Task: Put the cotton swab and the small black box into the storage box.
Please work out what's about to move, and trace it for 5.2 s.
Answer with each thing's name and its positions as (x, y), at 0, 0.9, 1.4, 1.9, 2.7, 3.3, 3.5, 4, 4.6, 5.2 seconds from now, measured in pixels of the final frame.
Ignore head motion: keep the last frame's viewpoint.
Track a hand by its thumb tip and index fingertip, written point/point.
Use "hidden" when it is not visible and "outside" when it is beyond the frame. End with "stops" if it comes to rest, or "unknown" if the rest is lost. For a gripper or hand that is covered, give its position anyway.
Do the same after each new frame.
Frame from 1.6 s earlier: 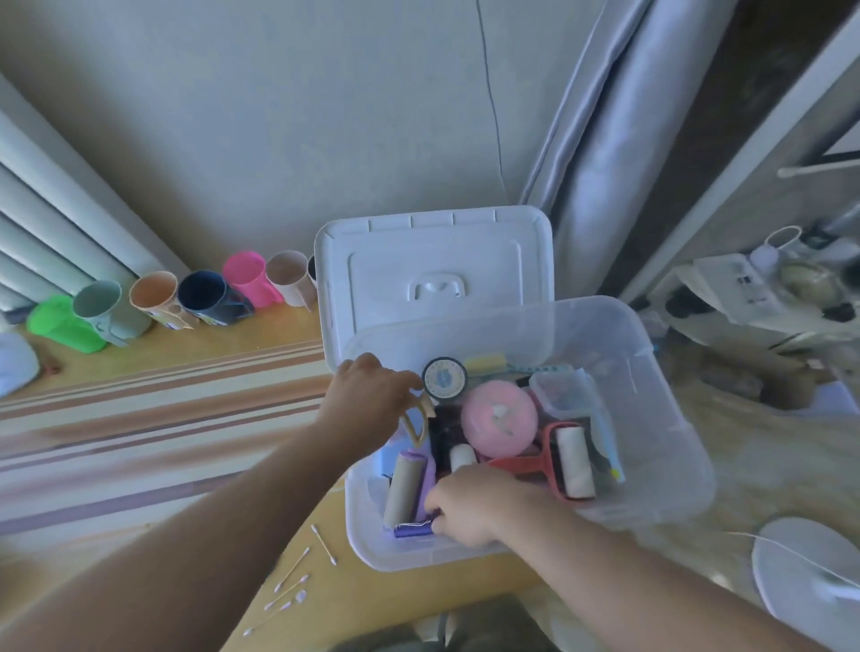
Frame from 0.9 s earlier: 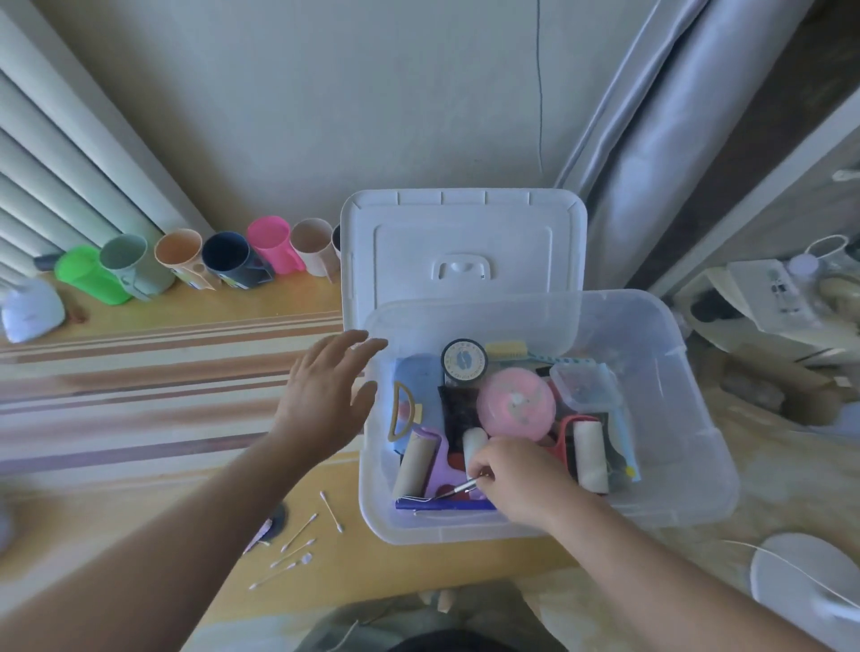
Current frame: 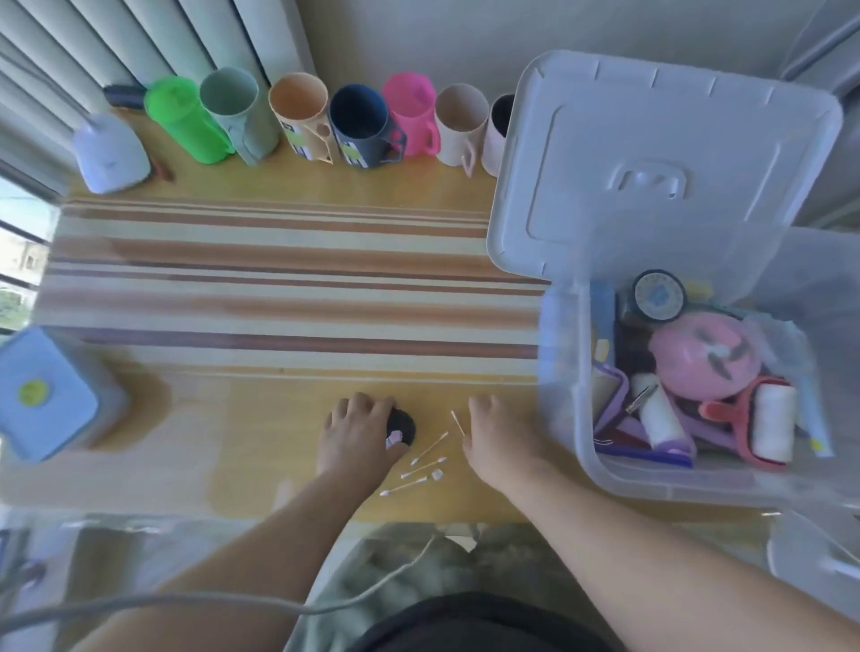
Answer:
small round black box: (398, 428) (331, 418) hidden hidden hidden (684, 355) (679, 295) (660, 297) stops
cotton swab: (458, 425) (422, 440) hidden hidden hidden hidden hidden hidden hidden hidden
cotton swab: hidden (362, 440) (370, 434) (359, 417) hidden hidden hidden hidden hidden hidden
small pink hair clip: (394, 438) (396, 434) (396, 434) (396, 434) (396, 434) (396, 434) (396, 434) (394, 444) (393, 455) (366, 437)
left hand: (402, 441)/(391, 410) (349, 424)/(333, 433) (381, 451)/(367, 438) (352, 421)/(353, 422) (691, 392)/(667, 387) (710, 391)/(713, 303) (642, 368)/(666, 303) (441, 408)/(444, 372) (369, 473)/(371, 450) (370, 421)/(337, 444)
right hand: (469, 430)/(475, 414) (440, 434)/(424, 424) (467, 488)/(456, 479) (423, 454)/(430, 458) (706, 375)/(685, 336) (691, 363)/(687, 344) (702, 295)/(708, 282) (668, 300)/(677, 281) (425, 494)/(433, 455) (429, 479)/(432, 479)

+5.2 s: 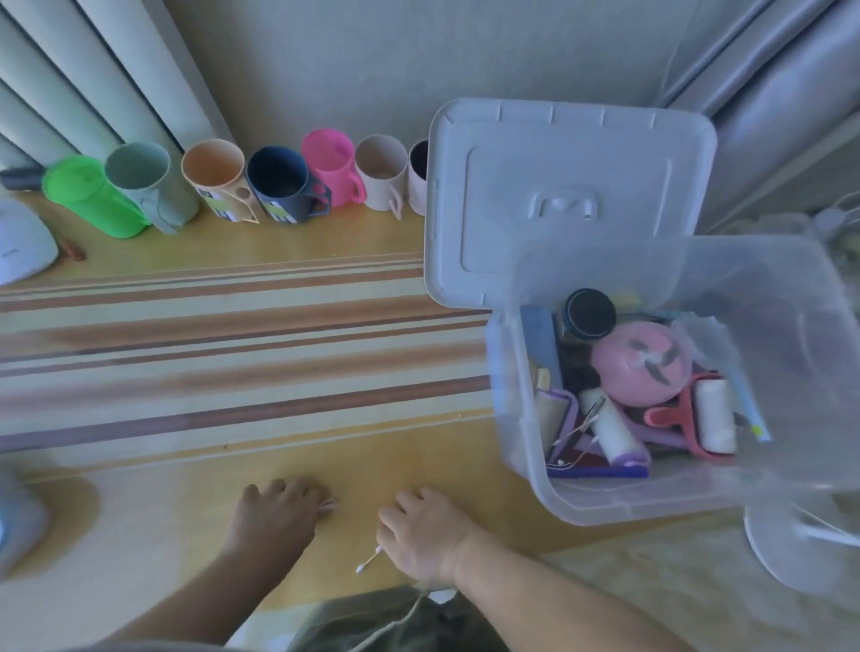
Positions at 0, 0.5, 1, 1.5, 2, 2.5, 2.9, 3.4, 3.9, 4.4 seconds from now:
small round black box: (590, 313) (590, 313) (590, 313) (590, 313) (576, 316) (543, 312) (518, 331) stops
cotton swab: (370, 559) (366, 525) (573, 408) (607, 452) hidden hidden hidden hidden hidden hidden
cotton swab: (325, 507) (378, 433) (455, 326) (508, 340) (546, 350) stops
small pink hair clip: (327, 503) (310, 429) (478, 318) (558, 358) (558, 368) (558, 368) (558, 368) (558, 368) (558, 368) hidden
left hand: (327, 488)/(295, 517) (318, 434)/(306, 462) (489, 334)/(482, 334) (567, 334)/(559, 333) (493, 386)/(473, 365) (443, 524)/(424, 509) (419, 515)/(412, 519) (417, 521)/(403, 520) (470, 437)/(468, 450) (563, 425)/(573, 404)
right hand: (397, 538)/(402, 536) (384, 508)/(390, 497) (592, 433)/(586, 412) (636, 393)/(632, 389) (599, 359)/(590, 312) (566, 305)/(563, 295) (543, 314)/(547, 318) (573, 385)/(576, 394) (608, 382)/(607, 391) (585, 427)/(566, 376)

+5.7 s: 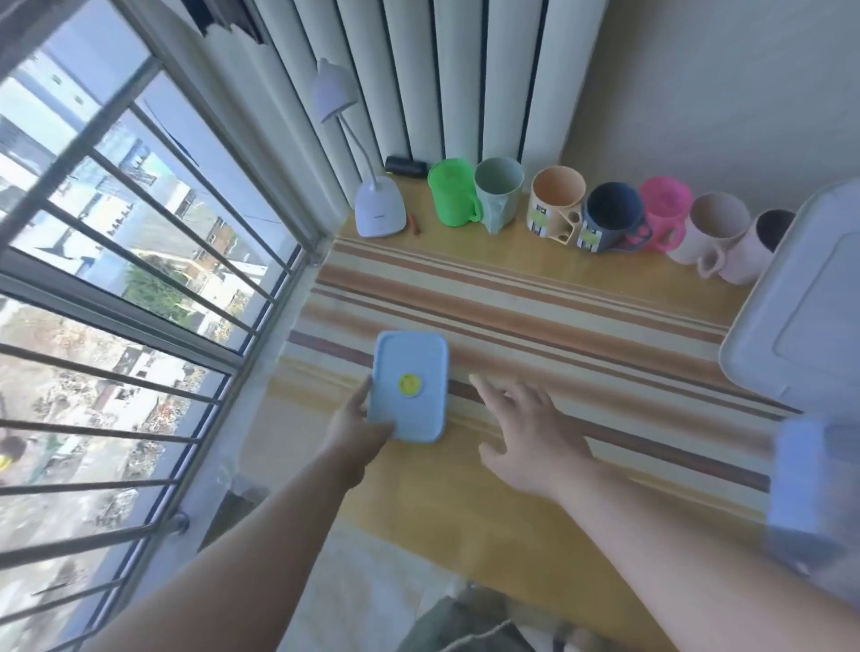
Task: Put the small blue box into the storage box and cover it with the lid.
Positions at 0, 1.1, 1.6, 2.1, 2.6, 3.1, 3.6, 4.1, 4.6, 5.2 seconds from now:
small blue box: (408, 386) (720, 402) outside outside outside outside outside outside outside outside
left hand: (387, 429)/(369, 374) (662, 459)/(690, 345) outside outside outside outside outside outside outside outside
right hand: (482, 440)/(476, 373) (743, 492)/(785, 338) outside outside outside outside outside outside outside outside

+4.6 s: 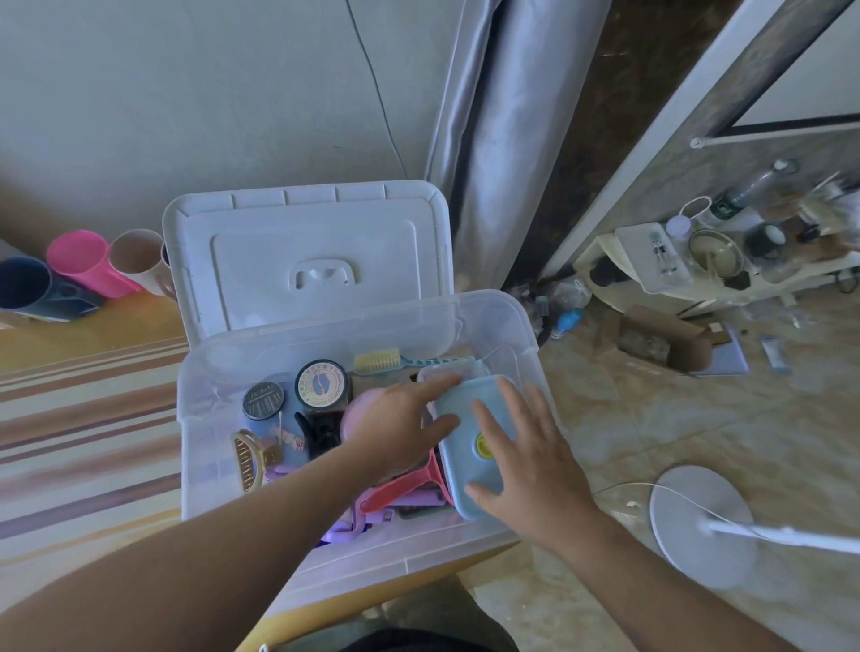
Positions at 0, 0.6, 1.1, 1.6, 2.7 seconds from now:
white storage box lid: (317, 274) (317, 274) (326, 270) (324, 257) (379, 449)
left hand: (455, 414)/(458, 371) (330, 329)/(328, 298) (222, 304)/(184, 267) (93, 310)/(111, 294) (180, 528)/(209, 532)
right hand: (465, 489)/(479, 402) (478, 340)/(490, 295) (445, 266)/(445, 267) (521, 246)/(502, 237) (554, 436)/(565, 401)

